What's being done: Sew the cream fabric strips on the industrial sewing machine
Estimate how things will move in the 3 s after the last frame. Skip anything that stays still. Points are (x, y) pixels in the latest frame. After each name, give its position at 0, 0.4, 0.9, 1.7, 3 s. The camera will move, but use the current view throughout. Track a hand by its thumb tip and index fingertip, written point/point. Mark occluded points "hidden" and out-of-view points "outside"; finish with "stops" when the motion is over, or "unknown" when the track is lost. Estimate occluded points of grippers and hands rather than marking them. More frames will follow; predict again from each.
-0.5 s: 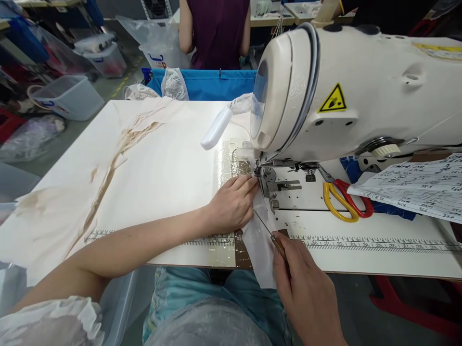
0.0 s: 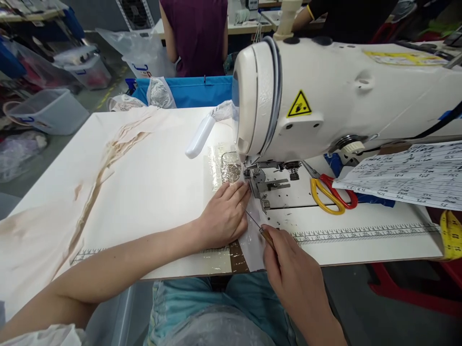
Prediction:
sheer cream fabric piece: (253, 227) (250, 213) (240, 201) (238, 181) (230, 169)
wooden-handled awl: (264, 233) (260, 224) (261, 219) (298, 231) (293, 236)
left hand: (247, 213)/(252, 192) (247, 213)/(252, 193) (236, 193)/(243, 181) (248, 213)/(250, 196) (247, 209)/(248, 192)
right hand: (271, 242)/(262, 229) (267, 231)/(258, 221) (255, 225)/(250, 221) (288, 232)/(282, 226) (282, 238)/(282, 222)

